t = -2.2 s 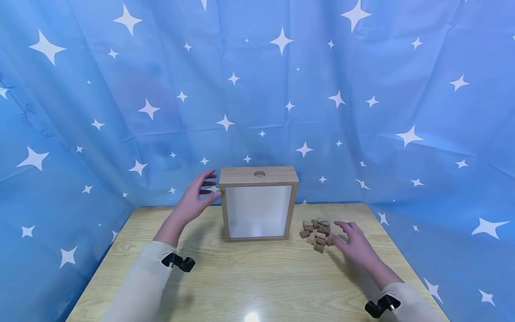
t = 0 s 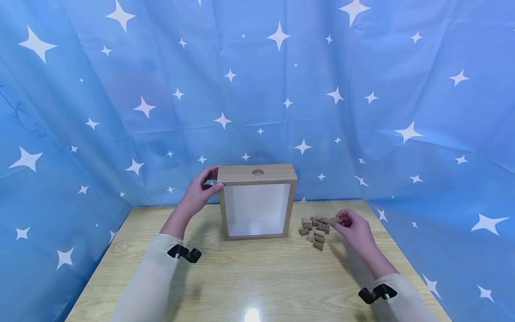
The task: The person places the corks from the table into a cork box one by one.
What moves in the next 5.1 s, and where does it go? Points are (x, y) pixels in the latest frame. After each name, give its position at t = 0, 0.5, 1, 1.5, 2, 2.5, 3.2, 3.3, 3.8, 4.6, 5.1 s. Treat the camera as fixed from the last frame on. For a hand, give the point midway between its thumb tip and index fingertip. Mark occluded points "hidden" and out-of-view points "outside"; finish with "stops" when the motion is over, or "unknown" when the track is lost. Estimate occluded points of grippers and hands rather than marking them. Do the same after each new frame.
brown cork: (334, 220) (330, 206) (322, 188) (308, 171) (286, 165) (268, 165) (258, 169) (258, 170) (233, 231) stops
right hand: (340, 220) (335, 207) (327, 187) (314, 170) (292, 163) (276, 163) (264, 167) (263, 167) (265, 167) (311, 185) (322, 215)

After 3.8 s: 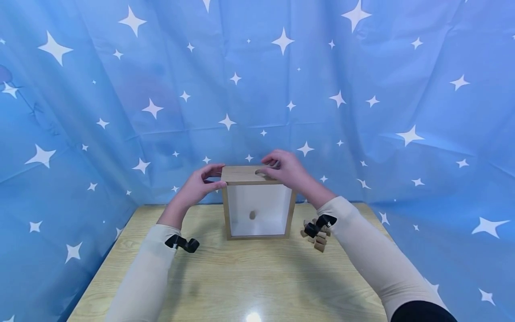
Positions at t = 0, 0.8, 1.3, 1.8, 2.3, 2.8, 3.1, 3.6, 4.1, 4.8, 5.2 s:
brown cork: (319, 247) (319, 247) (319, 247) (319, 247) (319, 246) (319, 246) (320, 238) (318, 209) (307, 179) (281, 168) (270, 167)
right hand: (268, 168) (312, 186) (324, 216) (324, 244) (324, 247) (325, 246) (326, 237) (323, 209) (315, 181) (288, 168) (276, 166)

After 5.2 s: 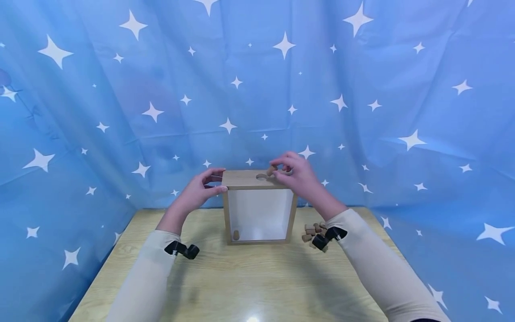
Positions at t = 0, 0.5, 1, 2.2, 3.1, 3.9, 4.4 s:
brown cork: (271, 171) (264, 173) (252, 235) stops
right hand: (277, 170) (270, 173) (269, 174) (328, 189) (333, 234) (328, 244) (326, 246)

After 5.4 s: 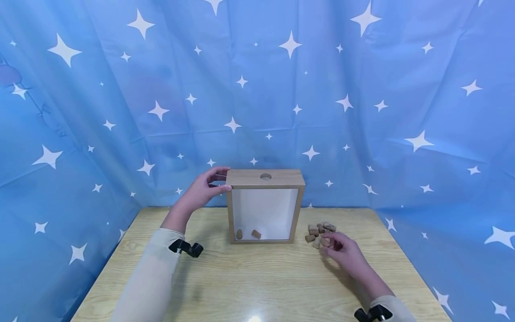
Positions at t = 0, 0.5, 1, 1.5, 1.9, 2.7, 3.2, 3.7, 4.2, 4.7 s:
brown cork: (325, 242) (320, 233) (317, 225) (315, 215) (315, 208) (306, 193) (296, 185) (283, 177) (270, 174) (267, 175)
right hand: (329, 244) (324, 234) (321, 227) (319, 217) (321, 209) (315, 194) (304, 185) (291, 178) (280, 174) (276, 173)

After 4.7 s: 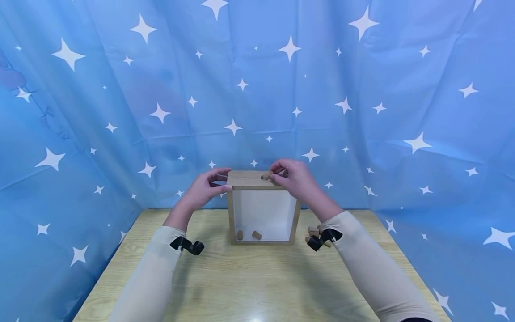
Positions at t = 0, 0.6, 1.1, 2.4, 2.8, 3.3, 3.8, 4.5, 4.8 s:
brown cork: (267, 176) (244, 230) stops
pale cork: (326, 242) (326, 242) (326, 242) (326, 242) (326, 242) (326, 241) (325, 240) (326, 234) (325, 230)
right hand: (276, 175) (282, 175) (308, 185) (337, 232) (334, 239) (332, 241) (333, 243) (335, 236) (333, 232)

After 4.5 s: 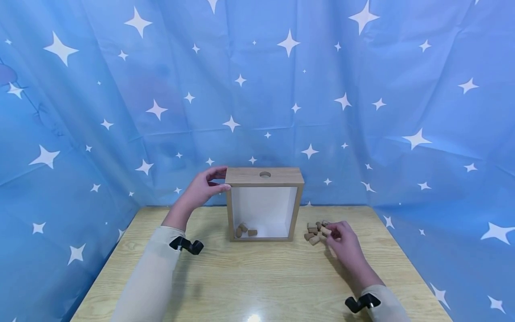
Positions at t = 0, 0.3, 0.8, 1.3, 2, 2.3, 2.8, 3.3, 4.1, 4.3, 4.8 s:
pale cork: (325, 231) (324, 227) (323, 219) (319, 212) (316, 201) (317, 194) (311, 183) (295, 174) (273, 171) (270, 172) (265, 174)
right hand: (334, 233) (332, 228) (330, 221) (328, 213) (326, 202) (327, 195) (321, 185) (305, 176) (284, 171) (281, 171) (274, 173)

